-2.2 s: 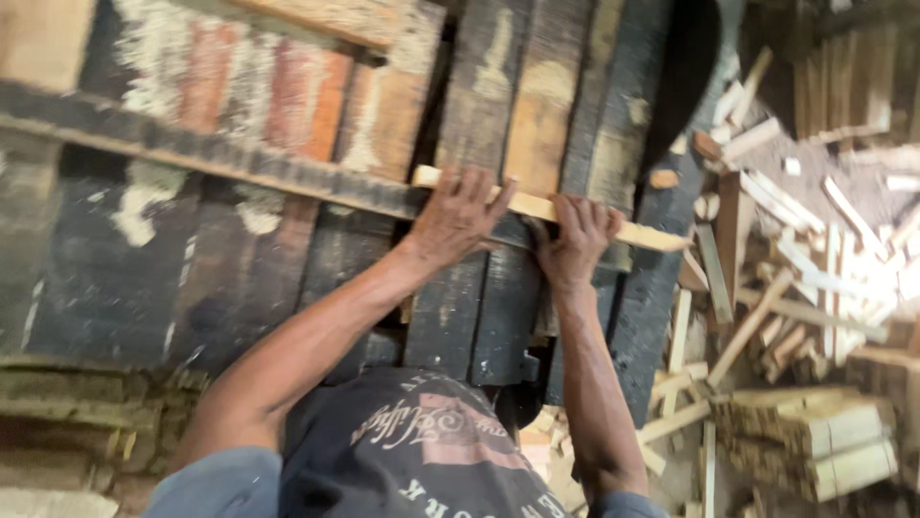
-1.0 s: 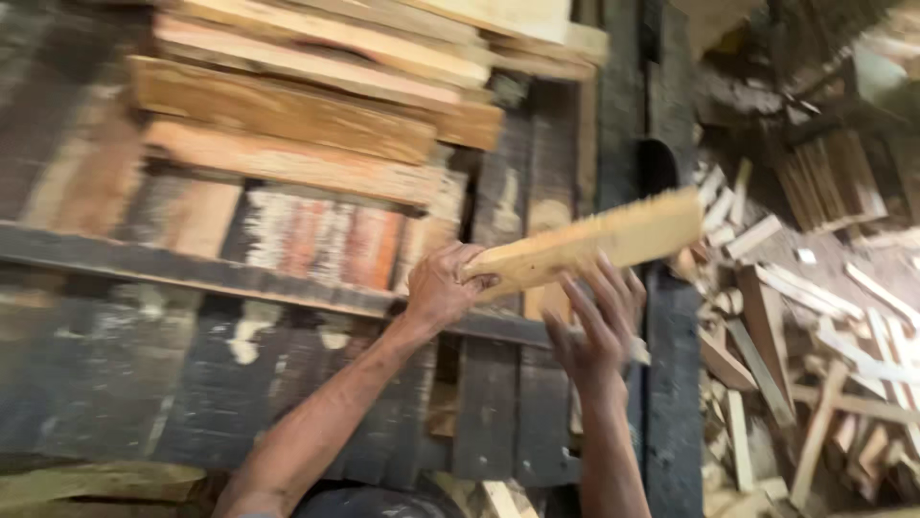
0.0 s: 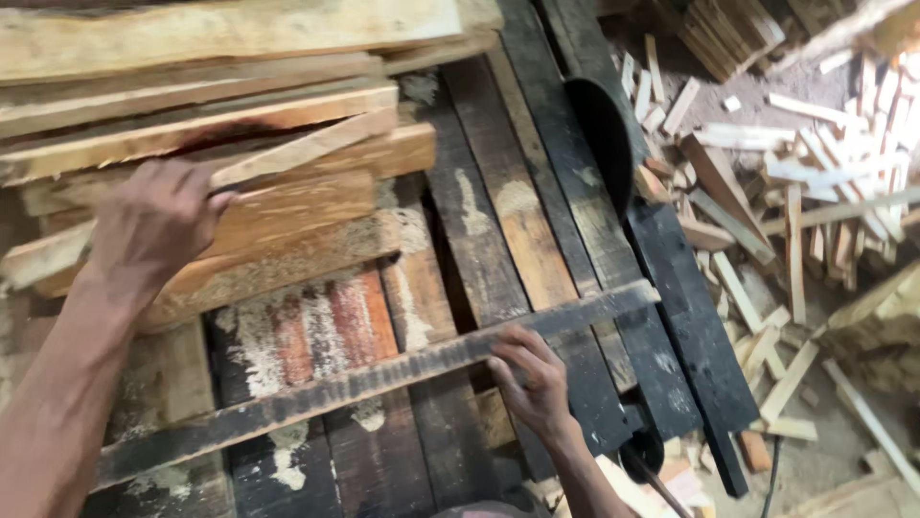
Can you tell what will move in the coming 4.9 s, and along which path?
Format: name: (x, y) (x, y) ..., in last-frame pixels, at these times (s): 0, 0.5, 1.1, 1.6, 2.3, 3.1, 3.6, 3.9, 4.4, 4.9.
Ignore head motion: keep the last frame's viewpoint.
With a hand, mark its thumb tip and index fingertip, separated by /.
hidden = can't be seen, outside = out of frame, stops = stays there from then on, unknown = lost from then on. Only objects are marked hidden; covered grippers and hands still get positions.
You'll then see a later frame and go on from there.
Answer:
pinkish wooden plank: (216, 181) (497, 258) (488, 236) (475, 203) (540, 267) (507, 237) (503, 236) (505, 240) (493, 213) (480, 229)
sliding wooden saw table with fence: (331, 394) (299, 375) (300, 316) (263, 301) (365, 408) (276, 348) (283, 332) (284, 333) (374, 282) (313, 350)
left hand: (229, 202)/(195, 187) (484, 269)/(480, 249) (471, 296)/(455, 226) (459, 271)/(443, 187) (488, 293)/(492, 262) (479, 263)/(472, 223) (474, 259)/(469, 226) (470, 262)/(465, 231) (468, 266)/(450, 213) (475, 279)/(439, 232)
right hand: (487, 355)/(491, 343) (486, 271)/(495, 235) (502, 236)/(506, 208) (470, 212)/(476, 175) (625, 307)/(642, 290) (500, 250)/(519, 223) (493, 252)/(515, 226) (488, 259)/(510, 226) (477, 221)/(487, 197) (479, 244)/(488, 205)

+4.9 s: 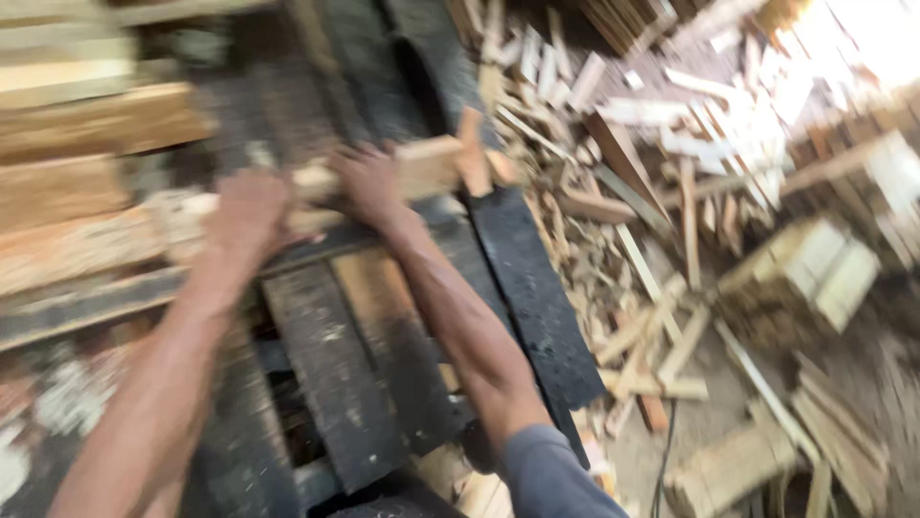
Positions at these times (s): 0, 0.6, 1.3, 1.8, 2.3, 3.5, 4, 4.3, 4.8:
pinkish wooden plank: (316, 190) outside hidden hidden hidden hidden hidden hidden hidden
sawdust-coated orange plank: (65, 259) (65, 259) outside (321, 230) (330, 217) (402, 193) (382, 181) (379, 205) (380, 209)
sliding wooden saw table with fence: (79, 309) outside outside (70, 326) (105, 267) (13, 307) (36, 284) (51, 299) (67, 277)
black hinged board with handle: (532, 288) (532, 288) (542, 256) (512, 240) stops
left hand: (314, 245)/(275, 190) outside outside (331, 236)/(334, 211) (345, 266)/(319, 192) (371, 202)/(346, 183) (384, 246)/(356, 209) (341, 248)/(306, 194) (345, 269)/(315, 200)
right hand: (312, 206)/(325, 163) (499, 279)/(523, 268) (565, 399)/(577, 392) (341, 230)/(343, 196) (346, 216)/(357, 190) (456, 205)/(443, 219) (370, 187)/(379, 166) (373, 214)/(376, 188) (356, 214)/(365, 188)

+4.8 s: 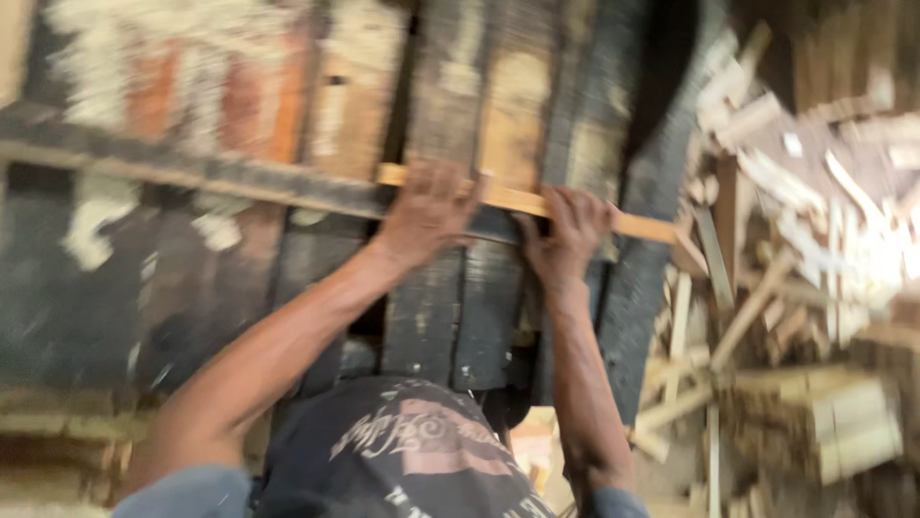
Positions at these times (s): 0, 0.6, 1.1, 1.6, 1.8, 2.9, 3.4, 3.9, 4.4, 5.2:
sawdust-coated orange plank: (529, 203) (510, 127) (594, 161) hidden hidden hidden hidden hidden hidden hidden
orange-brown plank with slanted ends: outside outside outside outside (205, 12) (492, 147) (511, 93) (573, 200) (589, 160) (560, 190)
sliding wooden saw table with fence: (216, 176) (274, 126) (226, 271) (237, 246) (257, 261) (310, 152) (281, 115) (246, 217) (234, 161) (252, 134)
left hand: (468, 251)/(480, 174) (444, 191)/(462, 86) (473, 210)/(463, 178) outside (222, 68)/outside (491, 215)/(524, 132) (498, 188)/(526, 72) (568, 227)/(550, 186) (566, 263)/(560, 232) (511, 229)/(513, 155)
right hand: (516, 211)/(542, 191) (478, 134)/(503, 100) (498, 216)/(524, 172) (434, 246)/(445, 230) (409, 249)/(428, 228) (534, 169)/(554, 141) (532, 125)/(560, 91) (650, 280)/(663, 259) (570, 177)/(601, 157) (541, 184)/(570, 168)

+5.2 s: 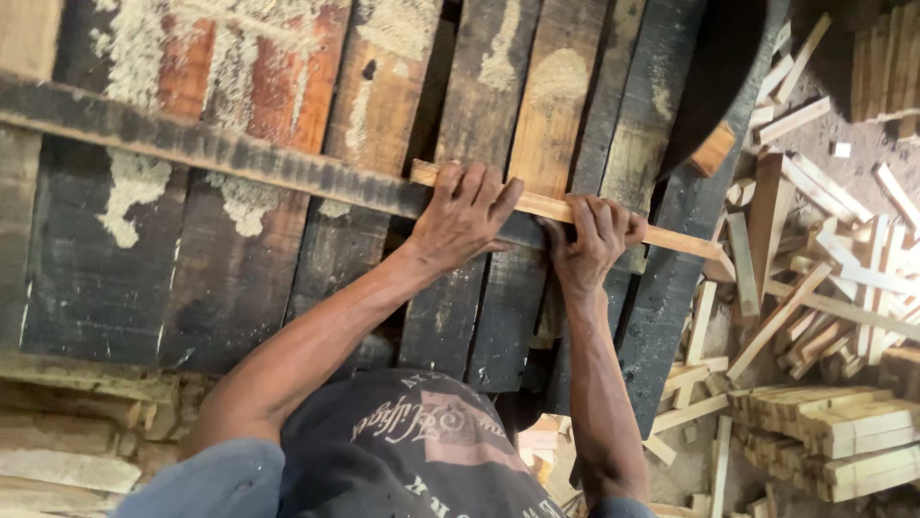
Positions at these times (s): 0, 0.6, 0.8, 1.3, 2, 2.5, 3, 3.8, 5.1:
orange-brown plank with slanted ends: (563, 211) (548, 138) (554, 135) outside hidden hidden hidden hidden hidden
pale plank with dark knot: outside outside outside outside outside (532, 177) (539, 165) (547, 185) (577, 197)
sliding wooden saw table with fence: (237, 155) (308, 117) (273, 108) (236, 213) (266, 213) (231, 162) (276, 136) (242, 162) (271, 155)
left hand: (506, 253)/(511, 181) (484, 199)/(494, 105) (496, 202)/(514, 87) outside/(355, 50) outside (535, 184)/(534, 160) (516, 229)/(550, 149) (547, 229)/(565, 183) (520, 222)/(534, 162)
right hand: (538, 211)/(570, 197) (521, 156)/(553, 126) (524, 143)/(561, 115) (507, 357)/(534, 341) (449, 320)/(459, 310) (549, 192)/(576, 163) (562, 185)/(588, 164) (565, 202)/(581, 182) (555, 203)/(584, 183)

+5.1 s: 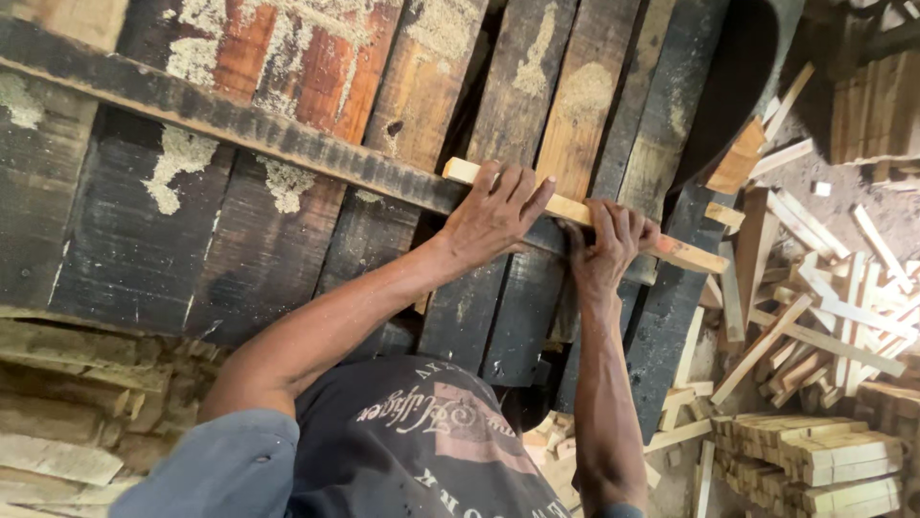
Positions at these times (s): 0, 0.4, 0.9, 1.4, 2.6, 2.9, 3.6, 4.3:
pale plank with dark knot: (582, 214) (574, 207) (585, 153) (674, 211) hidden hidden hidden hidden
golden-orange wooden plank: outside outside outside outside (471, 154) (487, 171) (479, 91) (623, 230)
sliding wooden saw table with fence: (287, 141) (277, 132) (361, 99) (295, 186) (271, 189) (342, 181) (363, 141) (324, 211)
left hand: (524, 234)/(545, 176) (512, 245)/(536, 171) (520, 211)/(569, 114) (546, 227)/(529, 189) (526, 215)/(545, 198) (554, 259)/(586, 210) (544, 234)/(591, 145) (604, 277)/(590, 240)
right hand: (560, 218)/(590, 202) (551, 210)/(582, 191) (567, 160)/(601, 138) (568, 227)/(606, 201) (552, 227)/(576, 199) (581, 230)/(606, 205) (592, 194)/(620, 165) (656, 344)/(657, 315)

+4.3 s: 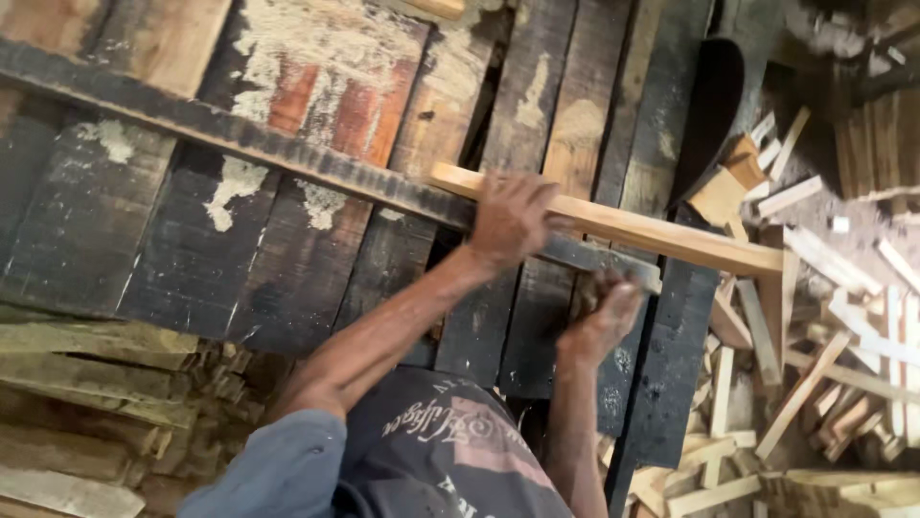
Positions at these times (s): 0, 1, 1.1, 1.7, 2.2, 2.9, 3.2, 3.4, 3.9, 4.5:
golden-orange wooden plank: (604, 223) (578, 194) (574, 194) (564, 166) (586, 139) hidden hidden hidden hidden hidden
rough yellowish plank: outside outside outside outside outside outside outside outside (494, 182) (471, 192)
sliding wooden saw table with fence: (316, 165) (327, 145) (324, 146) (360, 132) (385, 101) (334, 176) (334, 176) (334, 176) (317, 156) (341, 145)
black hinged board with handle: (668, 353) (668, 353) (668, 353) (668, 353) (668, 353) (668, 353) (716, 333) (689, 340) (694, 325) (694, 325)
left hand: (573, 218)/(558, 186) (529, 237)/(536, 162) (529, 237)/(538, 162) (516, 201)/(532, 130) (534, 195)/(543, 110) outside outside outside (530, 198)/(545, 171) (519, 246)/(542, 173)
right hand: (632, 285)/(634, 269) (557, 200)/(582, 187) (554, 199)/(581, 186) (533, 174)/(571, 148) (565, 135)/(586, 125) (646, 294)/(658, 302) (656, 397)/(654, 417) (650, 468)/(644, 493) (557, 227)/(584, 191) (558, 203)/(574, 187)

